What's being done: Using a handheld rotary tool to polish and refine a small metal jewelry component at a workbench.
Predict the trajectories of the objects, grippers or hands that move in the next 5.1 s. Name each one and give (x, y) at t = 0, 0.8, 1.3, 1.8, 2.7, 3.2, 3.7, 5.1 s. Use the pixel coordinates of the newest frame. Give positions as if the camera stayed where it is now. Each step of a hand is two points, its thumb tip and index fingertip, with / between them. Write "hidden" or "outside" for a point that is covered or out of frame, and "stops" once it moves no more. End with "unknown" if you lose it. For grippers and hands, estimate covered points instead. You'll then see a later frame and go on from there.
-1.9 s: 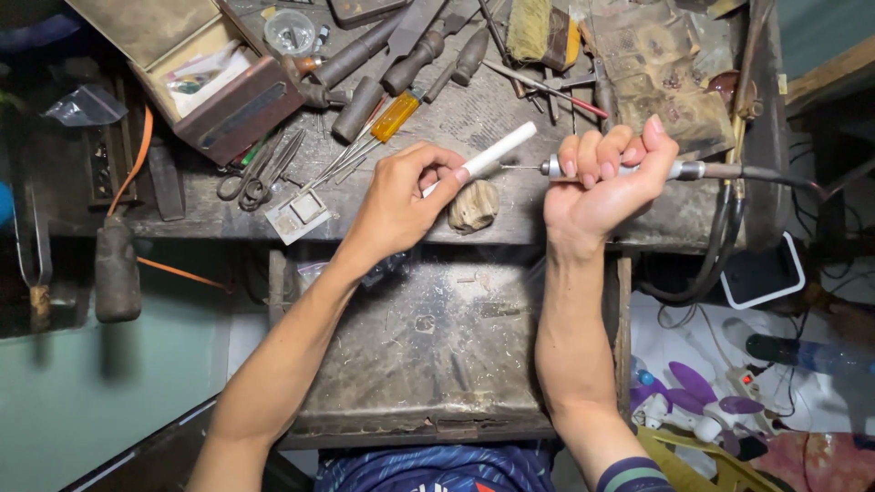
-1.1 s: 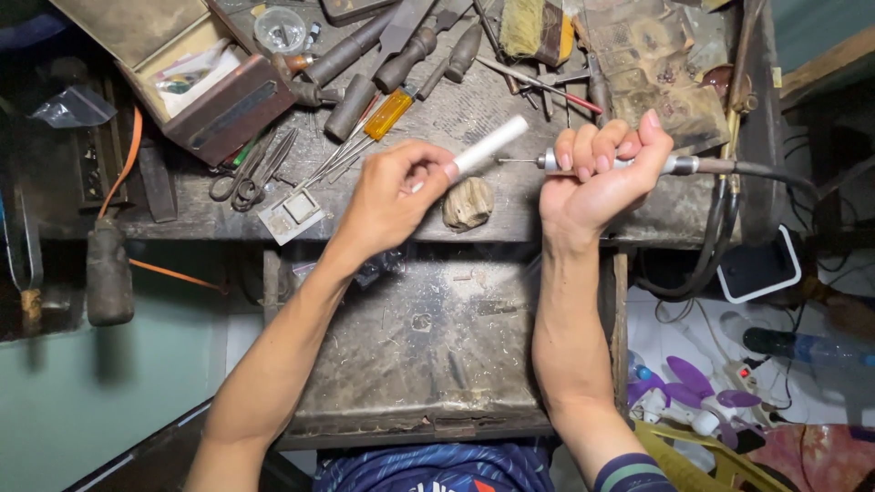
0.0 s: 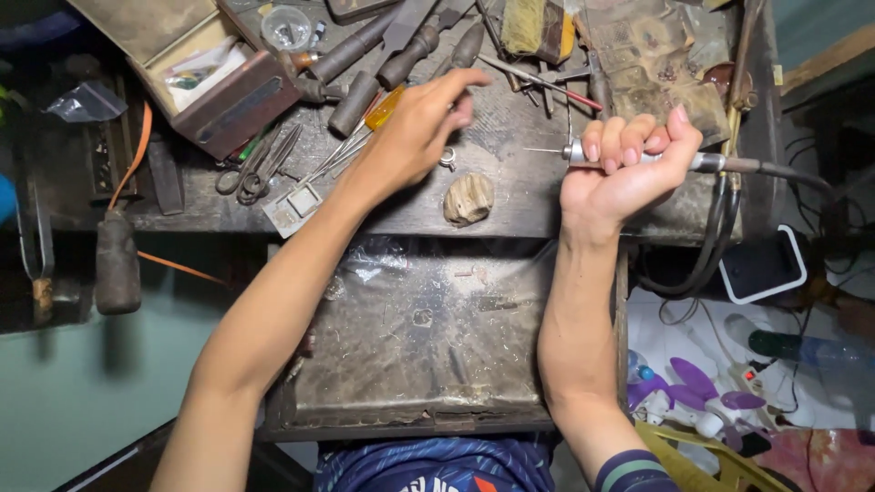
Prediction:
flex-shaft rotary tool handpiece: (643, 159) (628, 159) (592, 163) (580, 166) stops
small silver ring: (447, 159) (461, 166) (470, 172) stops
left hand: (463, 115)/(485, 86) (444, 164)/(461, 163) (464, 176)/(471, 158) (471, 171)/(476, 161) stops
right hand: (676, 117)/(650, 155) (664, 116)/(634, 152) (605, 119)/(592, 156) (588, 122)/(580, 158) (585, 123)/(577, 161) (584, 121)/(578, 159) (573, 118)/(570, 154) (576, 114)/(575, 153)

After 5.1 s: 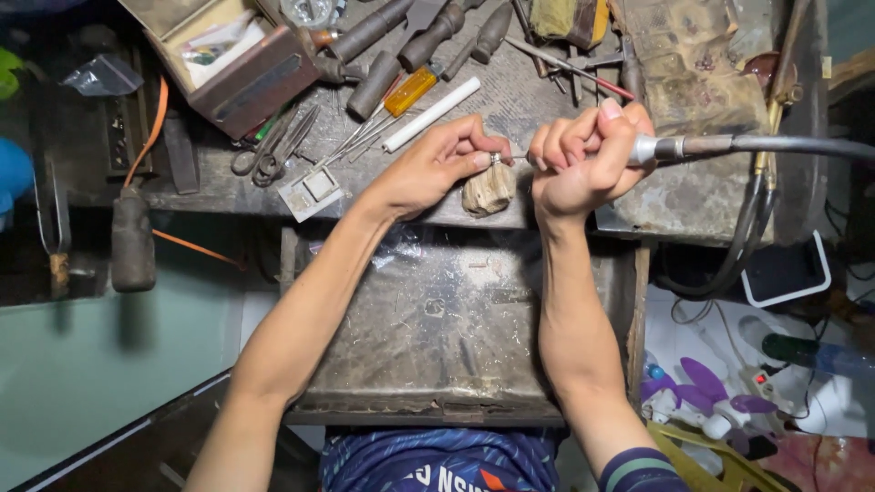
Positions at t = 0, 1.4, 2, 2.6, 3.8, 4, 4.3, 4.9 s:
white wax stick: (432, 113) (432, 113) (432, 113) (432, 113) (432, 111) (466, 118) (486, 145) (433, 121)
small silver ring: (495, 159) (495, 158) (494, 159) (495, 158) (465, 163) stops
left hand: (493, 162)/(497, 153) (494, 160)/(499, 151) (495, 158)/(500, 149) (491, 163)/(494, 155) (439, 122)/(424, 115) (464, 138)/(452, 137) (484, 160)/(477, 161) (428, 134)/(432, 112)
right hand: (609, 102)/(605, 143) (602, 100)/(594, 140) (604, 99)/(597, 139) (629, 108)/(618, 147) (641, 107)/(622, 147) (645, 99)/(617, 140) (639, 97)/(612, 139) (649, 101)/(620, 143)

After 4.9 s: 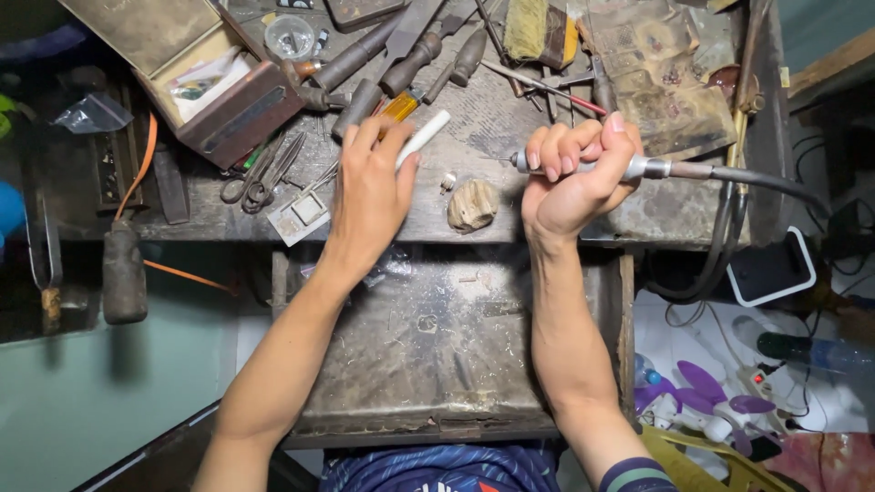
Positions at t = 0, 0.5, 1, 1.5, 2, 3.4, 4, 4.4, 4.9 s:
flex-shaft rotary tool handpiece: (592, 164) (595, 167) (592, 169) (589, 170) (586, 170) (568, 174) stops
small silver ring: (448, 182) (471, 176) stops
left hand: (410, 156)/(413, 134) (471, 184)/(469, 170) (469, 181)/(478, 165) (481, 181)/(467, 166) (477, 186)/(476, 154) (473, 179)/(472, 172) stops
right hand: (617, 117)/(593, 157) (620, 119)/(598, 161) (607, 120)/(592, 159) (603, 123)/(588, 162) (595, 123)/(584, 162) (557, 125)/(560, 165) (559, 128)/(561, 166) stops

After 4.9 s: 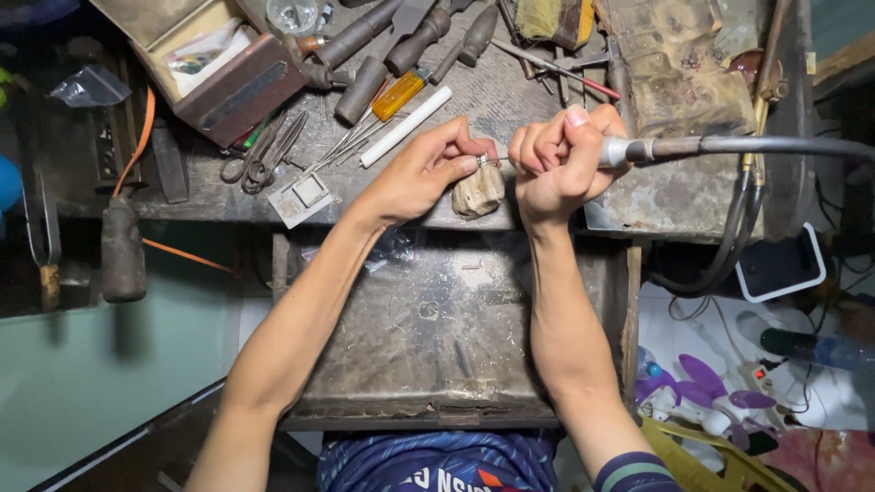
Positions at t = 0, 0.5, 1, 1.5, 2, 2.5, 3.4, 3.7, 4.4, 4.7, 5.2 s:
white wax stick: (406, 127) (406, 127) (406, 127) (440, 129) (466, 147) (395, 130) stops
flex-shaft rotary tool handpiece: (581, 154) (603, 157) (601, 158) (586, 150) (591, 149) (598, 151) (585, 156) stops
small silver ring: (483, 160) (483, 158) (455, 149) (458, 152) (461, 154) (463, 156) (484, 160) stops
left hand: (477, 163)/(475, 154) (477, 164)/(480, 153) (455, 159)/(468, 137) (440, 147)/(431, 139) (466, 160)/(454, 156) (461, 164)/(476, 143) (480, 162)/(483, 154) stops
right hand: (576, 107)/(577, 147) (613, 112)/(607, 146) (612, 113)/(604, 148) (604, 104)/(586, 142) (617, 104)/(596, 141) (623, 103)/(598, 144) (586, 110)/(583, 148) (578, 107)/(581, 143) stops

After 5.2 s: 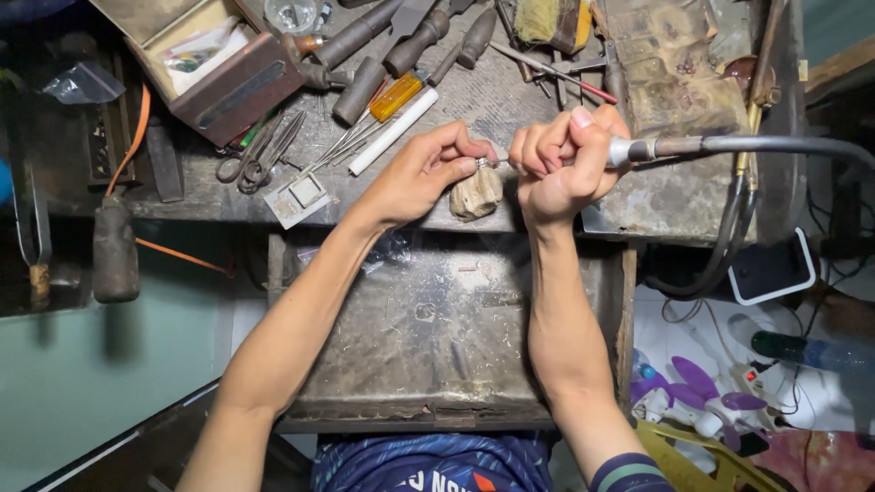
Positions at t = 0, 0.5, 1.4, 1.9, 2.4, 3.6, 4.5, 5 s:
flex-shaft rotary tool handpiece: (582, 154) (594, 158) (604, 158) (602, 159) (596, 157) (579, 164) (579, 165) (594, 160)
small silver ring: (483, 163) (480, 161) (470, 145) (471, 144) (478, 164) stops
left hand: (476, 165)/(478, 157) (474, 165)/(481, 152) (459, 136)/(473, 123) (461, 141)/(472, 125) (477, 170)/(491, 148) (476, 164)/(478, 158) stops
right hand: (577, 109)/(582, 145) (598, 116)/(598, 150) (614, 118)/(608, 153) (613, 117)/(604, 151) (598, 113)/(596, 149) (572, 123)/(580, 158) (570, 124)/(579, 159) (595, 118)/(599, 151)

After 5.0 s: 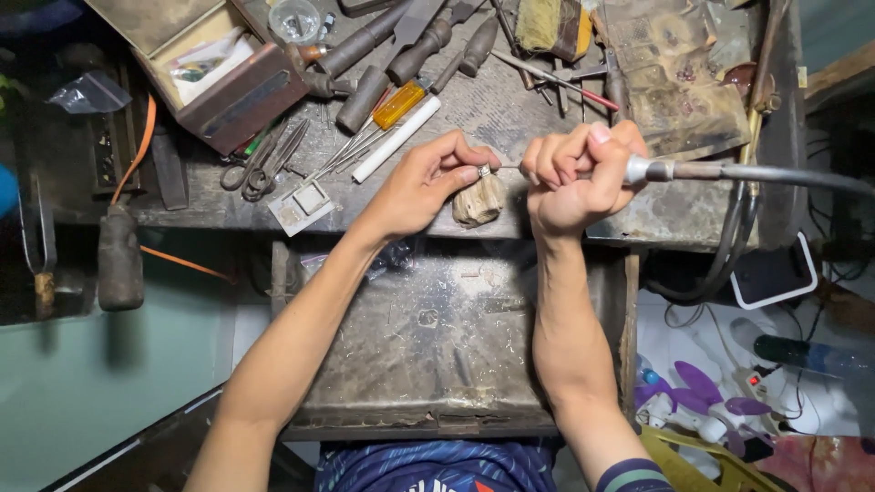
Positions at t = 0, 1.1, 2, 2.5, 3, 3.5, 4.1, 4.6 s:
white wax stick: (396, 138) (450, 154) (397, 141) (391, 146) stops
small silver ring: (484, 171) hidden (439, 165) (480, 169) stops
left hand: (479, 173)/(480, 168) (454, 158)/(451, 149) (436, 161)/(451, 132) (482, 174)/(487, 156) (478, 172)/(484, 161) (479, 172)/(482, 162) (479, 171)/(483, 163) (481, 173)/(472, 173)
right hand: (597, 127)/(600, 160) (636, 116)/(605, 156) (636, 118)/(609, 158) (623, 118)/(605, 158) (608, 120)/(594, 161) (602, 124)/(591, 162) (590, 118)/(587, 156) (586, 121)/(586, 156)

